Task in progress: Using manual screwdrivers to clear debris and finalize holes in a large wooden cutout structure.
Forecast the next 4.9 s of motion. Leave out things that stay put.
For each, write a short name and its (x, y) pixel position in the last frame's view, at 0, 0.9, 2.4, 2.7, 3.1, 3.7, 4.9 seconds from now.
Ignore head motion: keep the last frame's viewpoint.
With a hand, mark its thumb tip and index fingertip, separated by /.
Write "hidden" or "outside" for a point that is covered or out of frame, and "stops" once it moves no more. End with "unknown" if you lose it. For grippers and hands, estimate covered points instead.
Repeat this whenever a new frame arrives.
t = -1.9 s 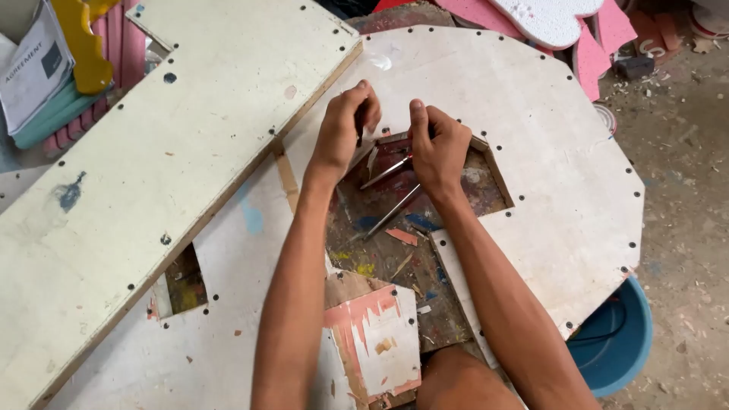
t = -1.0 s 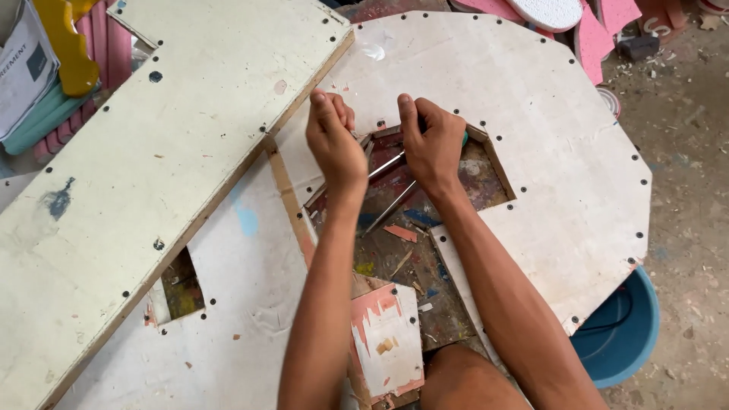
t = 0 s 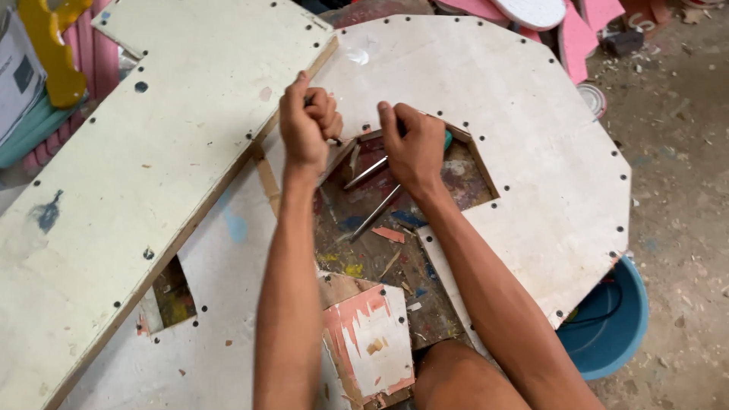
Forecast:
black drill bit: (330, 132) hidden hidden (333, 122) (332, 116) (332, 108) hidden
left hand: (300, 74)/(305, 120) (331, 81)/(352, 116) (298, 91)/(331, 118) (288, 83)/(322, 124) (301, 88)/(330, 121) (319, 84)/(330, 129) (325, 78)/(345, 121)

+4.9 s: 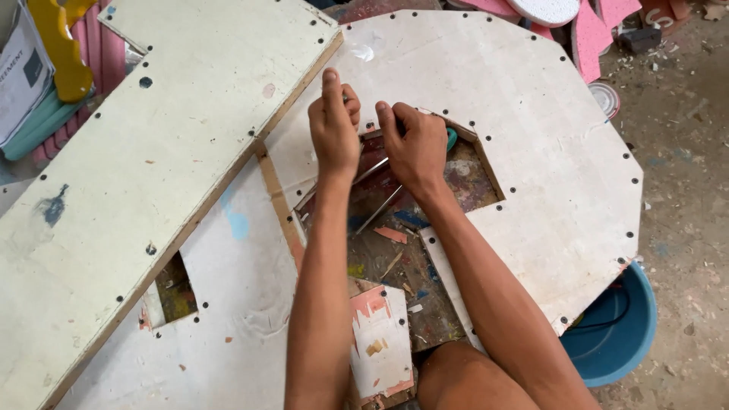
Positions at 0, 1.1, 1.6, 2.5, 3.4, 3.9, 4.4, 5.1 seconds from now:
black drill bit: hidden (310, 130) (311, 132) (309, 136) (331, 130) (340, 119) (337, 132) (334, 117)
left hand: (329, 75)/(349, 120) (273, 95)/(292, 135) (274, 95)/(293, 135) (267, 103)/(287, 144) (320, 94)/(340, 111) (356, 108)/(345, 97) (339, 102)/(345, 103) (312, 91)/(345, 127)

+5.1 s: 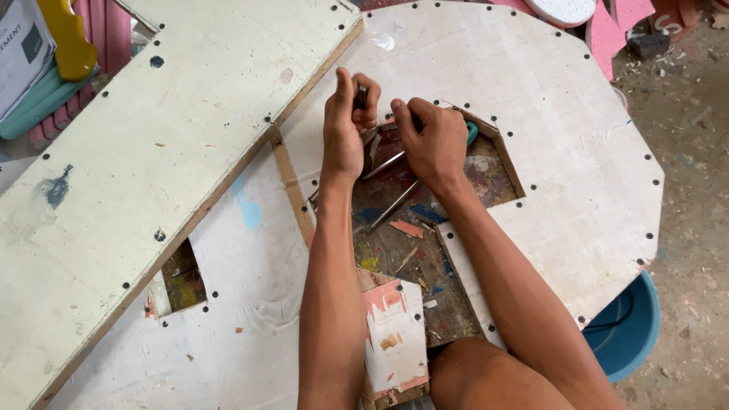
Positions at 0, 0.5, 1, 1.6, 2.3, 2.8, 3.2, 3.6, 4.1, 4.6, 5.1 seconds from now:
black drill bit: (361, 102) (360, 108) (360, 113) hidden hidden (364, 87) (358, 90) (351, 93) (357, 110) (362, 126) (358, 115)
left hand: (342, 74)/(371, 114) (373, 91)/(376, 100) (353, 77)/(370, 98) (342, 70)/(348, 108) (366, 86)/(382, 109) (371, 62)/(356, 100) (360, 79)/(379, 101) (333, 76)/(349, 116) (343, 58)/(355, 100) (333, 67)/(342, 115) (345, 66)/(367, 91)

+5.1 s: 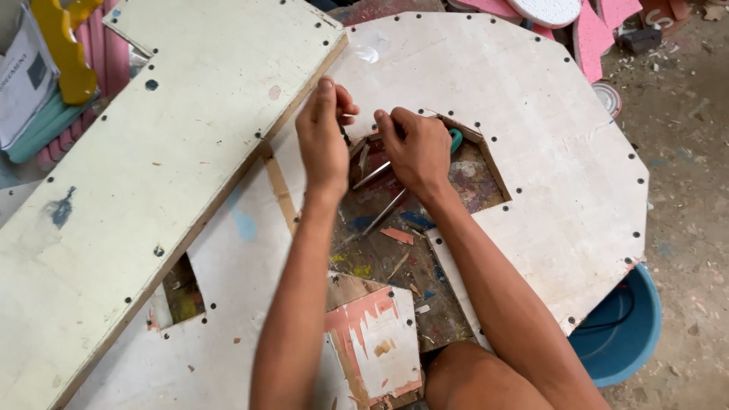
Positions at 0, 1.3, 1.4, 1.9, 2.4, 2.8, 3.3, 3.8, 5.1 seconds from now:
left hand: (328, 85)/(350, 107) (293, 73)/(318, 127) (317, 83)/(334, 126) (321, 71)/(333, 123) (314, 95)/(345, 123) (314, 89)/(328, 135) (323, 82)/(332, 129) (343, 100)/(365, 129) (309, 100)/(332, 137)

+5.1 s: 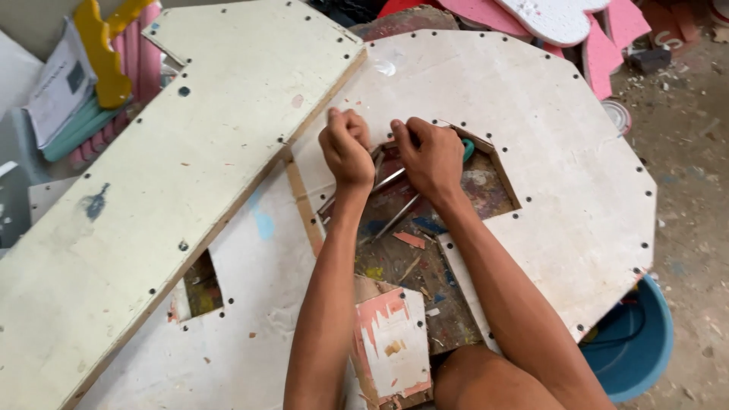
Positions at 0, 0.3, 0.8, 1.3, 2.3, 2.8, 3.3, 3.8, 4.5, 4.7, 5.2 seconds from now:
black drill bit: hidden (362, 126) (335, 150) (338, 142) (354, 131) (350, 137) (353, 133) (367, 140) (414, 219) stops
left hand: (331, 107)/(351, 141) (365, 86)/(351, 124) (299, 130)/(320, 135) (329, 128)/(333, 113) (368, 141)/(367, 130) (360, 144)/(349, 152) (361, 140)/(361, 142) (348, 134)/(367, 116) (363, 193)/(367, 195) (355, 186)/(360, 185) (331, 138)/(329, 126)
right hand: (398, 119)/(413, 150) (399, 120)/(413, 148) (396, 123)/(410, 145) (381, 145)/(377, 135) (355, 133)/(339, 114) (376, 126)/(367, 129) (343, 112)/(376, 131) (359, 105)/(398, 141) (428, 166)/(423, 160) (430, 167)/(417, 150) (431, 162)/(432, 155)

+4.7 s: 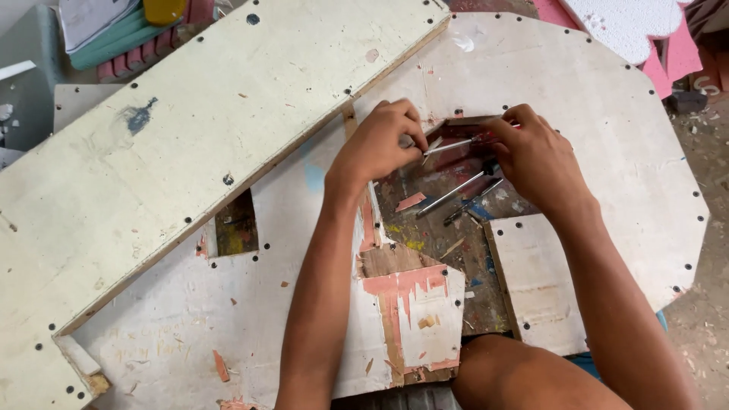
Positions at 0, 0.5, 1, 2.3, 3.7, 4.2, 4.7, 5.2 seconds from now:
red-handled screwdriver: (472, 140) (472, 140) (472, 140) (484, 153) (466, 75) (444, 69) stops
left hand: (417, 153)/(423, 154) (412, 96)/(412, 83) (412, 100)/(415, 96) (432, 117)/(438, 116) (426, 119)/(435, 116) (435, 121)/(435, 116) (432, 117)/(437, 113) (436, 116)/(441, 106)
right hand: (495, 149)/(486, 130) (491, 146)/(494, 140) (533, 132)/(542, 136) (506, 149)/(503, 134) (513, 68)/(506, 62) (486, 64)/(471, 26) (484, 37)/(486, 36) (448, 21)/(513, 53)

